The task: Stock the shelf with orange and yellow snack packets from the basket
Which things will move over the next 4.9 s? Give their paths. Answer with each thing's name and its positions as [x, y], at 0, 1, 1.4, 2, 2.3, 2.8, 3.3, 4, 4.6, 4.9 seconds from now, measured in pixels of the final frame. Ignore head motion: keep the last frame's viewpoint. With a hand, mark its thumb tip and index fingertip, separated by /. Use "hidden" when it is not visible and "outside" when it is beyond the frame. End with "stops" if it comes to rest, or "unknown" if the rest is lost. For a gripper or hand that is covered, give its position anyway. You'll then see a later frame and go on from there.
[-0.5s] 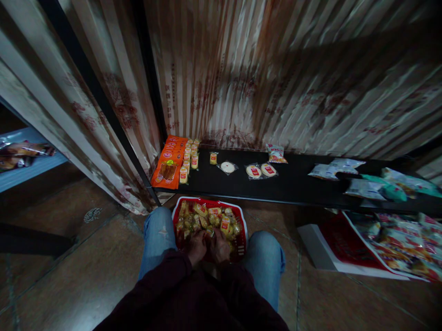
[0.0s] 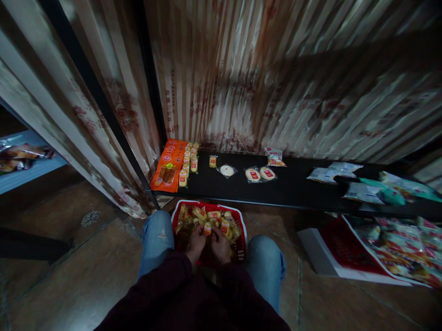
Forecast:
small yellow snack packet with red label: [207, 229] [214, 215] [213, 214] [211, 214] [210, 213] [209, 214] [208, 215] stops
left hand: [204, 236]/[207, 226] [209, 217]/[211, 212] [210, 218]/[210, 212] [206, 217]/[206, 214] stops
right hand: [213, 235]/[210, 228] [217, 218]/[215, 215] [217, 219]/[215, 213] [218, 219]/[217, 214] [217, 219]/[216, 213] [216, 221]/[214, 214] stops

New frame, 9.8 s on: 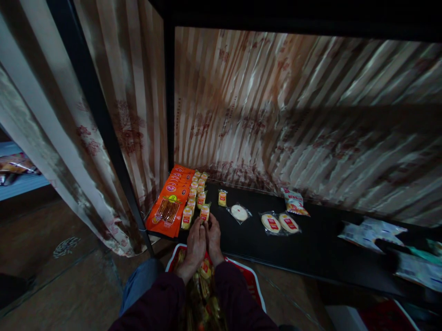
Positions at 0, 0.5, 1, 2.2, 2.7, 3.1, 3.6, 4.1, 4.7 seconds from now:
small yellow snack packet with red label: [204, 214] [201, 209] [201, 208] [201, 206] [202, 205] [202, 207] stops
left hand: [203, 226]/[204, 220] [201, 222]/[202, 215] [201, 220]/[203, 214] [202, 219]/[201, 212] [203, 223]/[204, 214] [203, 231]/[203, 219] [202, 249]/[204, 237] [202, 269]/[207, 256] [197, 292]/[198, 278]
right hand: [206, 221]/[207, 213] [205, 219]/[206, 209] [204, 218]/[205, 209] [203, 211]/[201, 205] [202, 210]/[203, 203] [202, 212]/[205, 207] [205, 230]/[204, 221] [207, 259]/[199, 249] [207, 293]/[203, 268]

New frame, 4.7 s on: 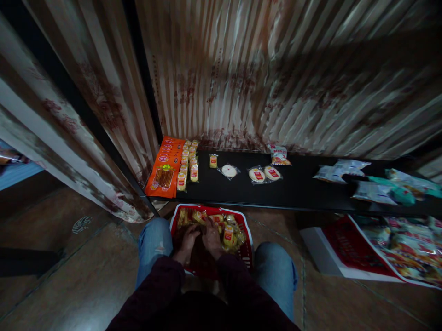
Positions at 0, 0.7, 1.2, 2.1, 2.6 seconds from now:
left hand: [198, 234]/[199, 225] [198, 230]/[197, 222] [200, 233]/[197, 222] [203, 225]/[201, 219] [202, 226]/[201, 221]
right hand: [207, 234]/[202, 218] [205, 231]/[201, 223] [203, 228]/[202, 222] [210, 225]/[210, 218] [208, 225]/[208, 218]

